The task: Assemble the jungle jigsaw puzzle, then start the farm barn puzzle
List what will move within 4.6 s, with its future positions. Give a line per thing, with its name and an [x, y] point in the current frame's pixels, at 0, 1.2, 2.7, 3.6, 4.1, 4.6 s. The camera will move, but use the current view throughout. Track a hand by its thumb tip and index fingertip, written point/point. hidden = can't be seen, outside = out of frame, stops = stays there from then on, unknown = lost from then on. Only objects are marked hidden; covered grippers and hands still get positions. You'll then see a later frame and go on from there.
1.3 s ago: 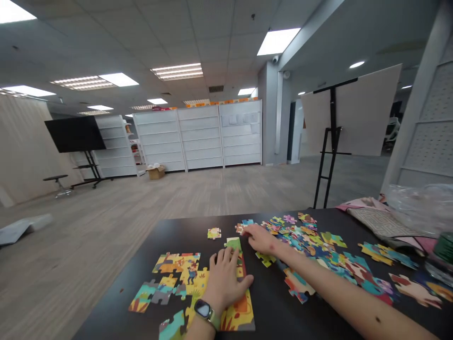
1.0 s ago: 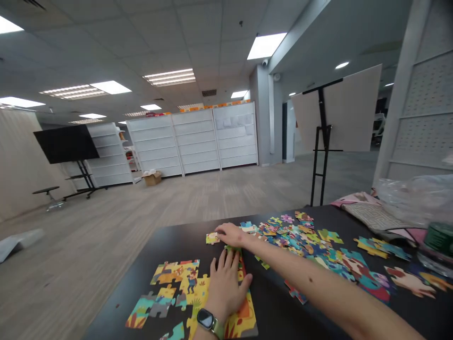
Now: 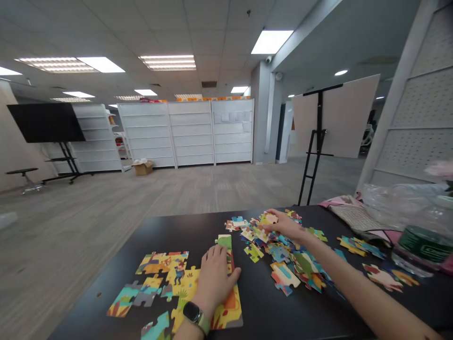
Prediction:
green puzzle piece: [303, 263] [303, 263] [303, 263] [303, 263] [303, 263] [336, 256]
left hand: [237, 267]/[229, 250] [237, 270]/[230, 250] [220, 279]/[215, 263] [212, 286]/[210, 270] stops
right hand: [260, 225]/[261, 214] [272, 220]/[271, 211] [273, 217]/[273, 209] [263, 248]/[268, 243] [303, 291]/[293, 250] [348, 259]/[333, 262]

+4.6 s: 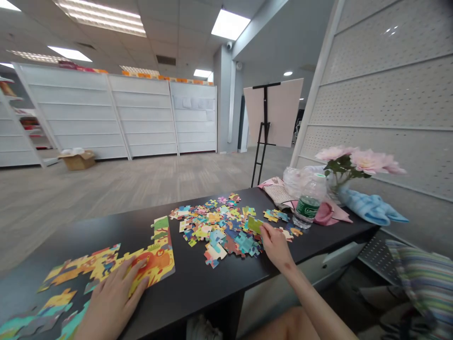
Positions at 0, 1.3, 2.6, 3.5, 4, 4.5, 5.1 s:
teal and gray elephant puzzle piece: hidden hidden hidden hidden hidden [136, 241] [61, 304]
yellow and blue puzzle pieces: [275, 215] [275, 215] hidden [258, 221] [231, 215] [161, 232] hidden
left hand: [142, 279]/[144, 264] [228, 250]/[231, 242] [231, 252]/[232, 233] [230, 254]/[234, 238] [227, 229]/[220, 213] [123, 240]/[121, 236] [55, 284]/[69, 272]
right hand: [261, 226]/[255, 230] [246, 246]/[244, 240] [274, 229]/[267, 211] [255, 215]/[256, 214] [233, 206]/[231, 207] [154, 228]/[159, 216] [199, 215]/[197, 213]

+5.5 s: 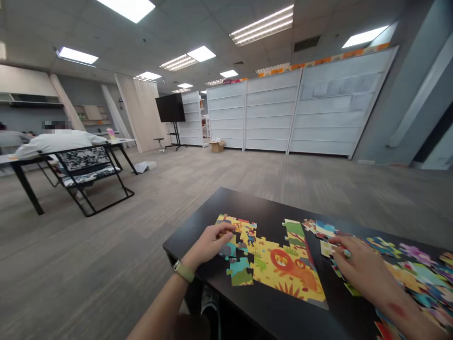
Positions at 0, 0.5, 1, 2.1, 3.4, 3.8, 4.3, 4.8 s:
teal and gray elephant puzzle piece: [229, 248] [238, 253] [238, 254] [236, 266] [234, 248] [236, 244] [236, 242] [239, 243]
teal and green edge puzzle piece: [240, 272] [240, 272] [240, 272] [240, 272] [229, 258] [230, 255] [229, 251] [231, 257]
left hand: [233, 237]/[238, 231] [239, 242]/[240, 235] [239, 245]/[242, 238] [211, 237]/[214, 234] [235, 275]/[239, 242] [234, 275]/[238, 240] [232, 270]/[239, 239] [240, 268]/[243, 239]
right hand: [334, 248]/[328, 245] [330, 250]/[323, 246] [327, 250]/[320, 246] [327, 249]/[321, 247] [328, 251]/[320, 249] stops

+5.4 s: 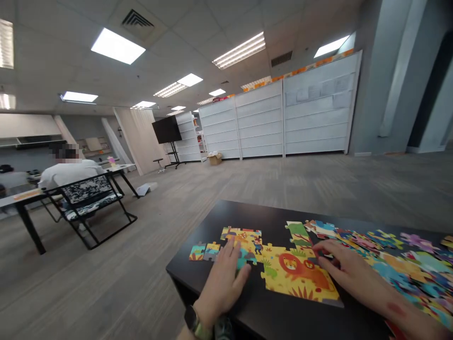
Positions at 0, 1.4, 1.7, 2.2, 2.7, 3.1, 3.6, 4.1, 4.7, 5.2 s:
teal corner puzzle piece with orange plant: [197, 252] [197, 252] [197, 252] [197, 252] [197, 252] [197, 252] [206, 262] [218, 270] stops
gray and yellow puzzle piece: [212, 251] [223, 249] [224, 252] [228, 253] stops
left hand: [246, 266]/[241, 243] [228, 252]/[227, 244] [230, 254]/[229, 247] [231, 253]/[230, 249] [225, 256]/[233, 249] [186, 240]/[189, 229] [200, 274]/[209, 250] [222, 275]/[224, 262] [228, 280]/[228, 269] [226, 275]/[227, 266]

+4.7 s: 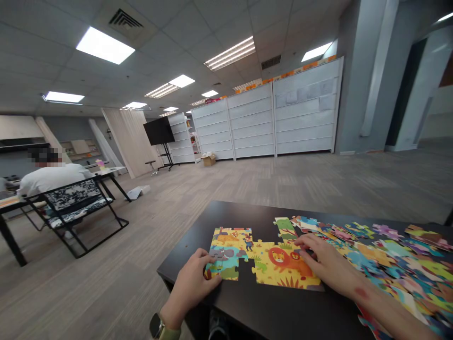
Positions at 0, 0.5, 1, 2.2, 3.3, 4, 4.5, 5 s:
teal corner puzzle piece with orange plant: [212, 269] [211, 268] [211, 266] [191, 259] stops
cream puzzle piece with blue stripe: hidden hidden hidden [386, 324] [361, 333] [336, 301] [353, 325] [359, 324]
pale green and white puzzle piece: hidden hidden hidden hidden hidden hidden [362, 244] [383, 241]
left hand: [219, 276]/[219, 266] [217, 272]/[218, 263] [213, 271]/[216, 262] [316, 292]/[321, 290] outside/[362, 311] [333, 310]/[333, 292] outside/[360, 335] outside/[362, 339]
right hand: [299, 247]/[294, 246] [300, 248]/[294, 248] [301, 249]/[295, 248] [430, 323]/[410, 288] [365, 259]/[364, 253] [394, 266]/[387, 258] [352, 248]/[351, 241] [379, 234]/[384, 237]

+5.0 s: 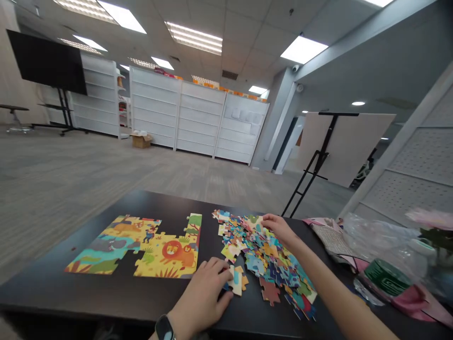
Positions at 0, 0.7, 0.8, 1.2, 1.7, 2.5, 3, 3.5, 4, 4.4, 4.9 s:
pale green and white puzzle piece: [259, 224] [165, 229] [168, 231] [143, 233] [152, 226] [158, 212] [158, 211] [148, 210] stops
left hand: [229, 297]/[235, 287] [173, 225]/[178, 220] [161, 223]/[170, 220] [152, 234]/[147, 227] [148, 236]/[154, 217] [152, 214]/[157, 216] [136, 216]/[152, 215] [131, 219]/[145, 216] [133, 220]/[143, 213] [188, 254]/[195, 245] [232, 285]/[234, 262]
right hand: [258, 220]/[260, 222] [210, 233]/[211, 234] [211, 234]/[212, 235] [206, 244]/[205, 248] [208, 241]/[206, 248] [205, 245]/[202, 252] [205, 245]/[202, 252] unknown

